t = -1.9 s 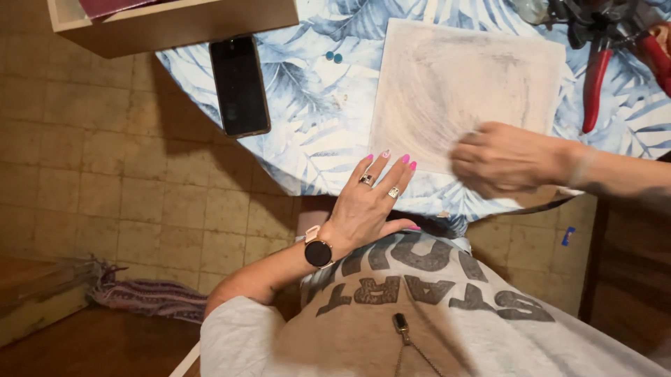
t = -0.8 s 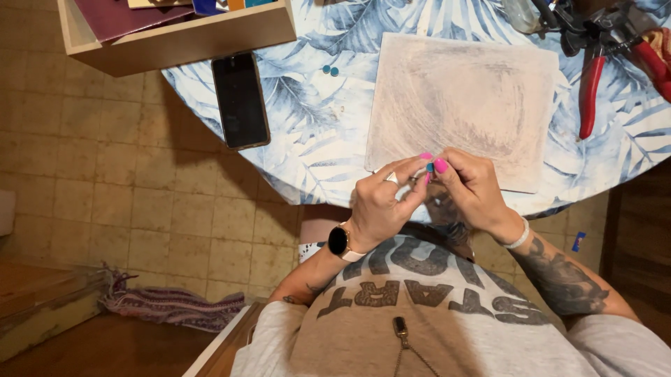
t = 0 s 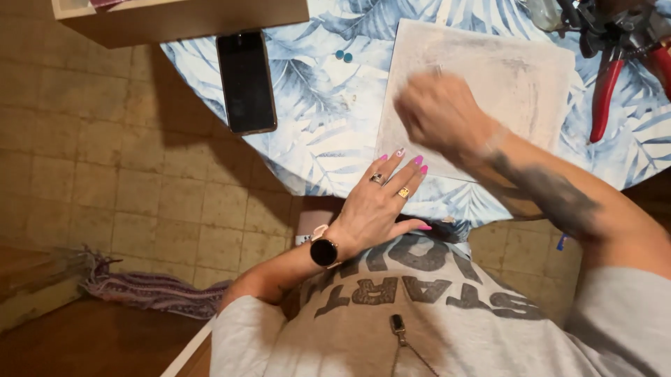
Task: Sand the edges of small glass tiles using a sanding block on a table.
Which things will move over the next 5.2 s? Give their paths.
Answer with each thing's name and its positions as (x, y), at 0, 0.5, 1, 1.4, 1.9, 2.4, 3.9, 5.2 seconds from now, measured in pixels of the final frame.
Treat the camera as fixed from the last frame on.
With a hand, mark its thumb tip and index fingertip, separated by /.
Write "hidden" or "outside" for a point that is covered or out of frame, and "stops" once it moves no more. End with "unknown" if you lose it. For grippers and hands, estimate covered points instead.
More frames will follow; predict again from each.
left hand: (431, 230)/(424, 170) (431, 231)/(422, 170) (430, 232)/(424, 171) (441, 189)/(437, 152) (440, 177)/(446, 160) (433, 221)/(424, 176) (440, 178)/(448, 162) (437, 220)/(426, 175)
right hand: (403, 98)/(417, 112) (475, 181)/(482, 179) (453, 182)/(457, 177) (475, 163)/(476, 161) (452, 160)/(449, 176) (481, 177)/(492, 178) (451, 163)/(449, 180) (551, 137)/(557, 127)

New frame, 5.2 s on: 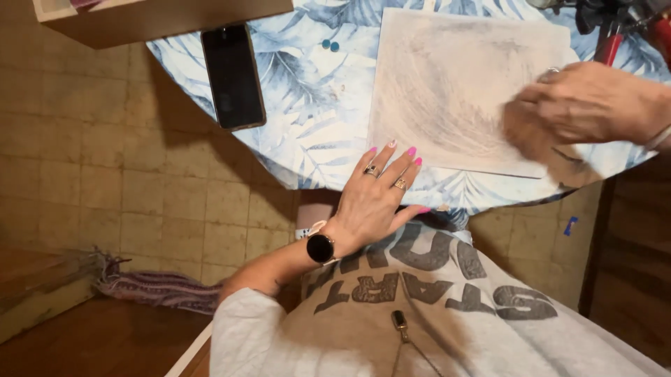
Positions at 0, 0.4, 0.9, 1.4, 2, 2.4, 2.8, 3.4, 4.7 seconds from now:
left hand: (429, 210)/(416, 164) (430, 167)/(435, 137) (426, 183)/(424, 158) (416, 219)/(408, 164) (425, 170)/(425, 133) (422, 161)/(427, 141) (420, 182)/(421, 166) (413, 218)/(404, 168) (417, 155)/(432, 126)
right hand: (547, 119)/(552, 109) (432, 151)/(430, 166) (455, 163)/(459, 154) (366, 82)/(387, 91) (449, 147)/(449, 151) (432, 148)/(425, 163) (450, 162)/(456, 158) (381, 126)/(384, 117) (431, 138)/(416, 156)

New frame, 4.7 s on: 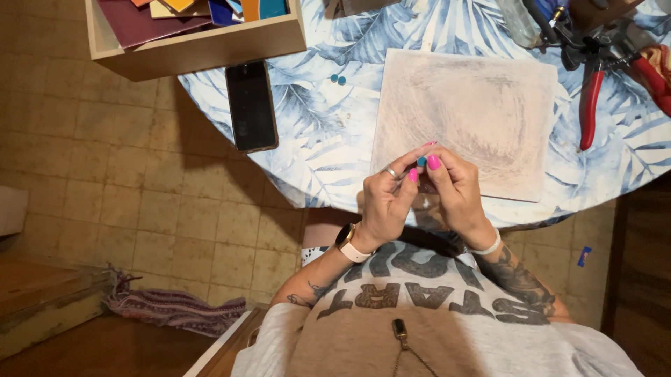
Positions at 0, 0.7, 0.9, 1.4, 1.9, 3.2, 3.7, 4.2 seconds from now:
left hand: (417, 171)/(431, 145) (418, 182)/(423, 160) (406, 201)/(406, 187) (410, 226)/(408, 183) (415, 185)/(418, 157) (411, 202)/(400, 171) (409, 212)/(403, 171) (415, 163)/(422, 152)
right hand: (431, 157)/(417, 173) (422, 164)/(414, 176) (407, 141)/(415, 142) (450, 204)/(461, 200) (423, 177)/(422, 186) (406, 156)/(400, 147) (536, 177)/(522, 170) (429, 164)/(418, 172)

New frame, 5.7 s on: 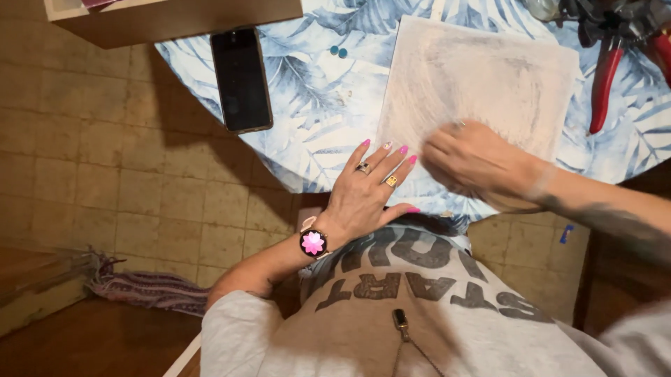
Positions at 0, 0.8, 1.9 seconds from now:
left hand: (419, 209)/(415, 160) (434, 159)/(451, 141) (437, 172)/(441, 147)
right hand: (426, 163)/(432, 159) (450, 150)/(441, 161) (452, 144)/(442, 173)

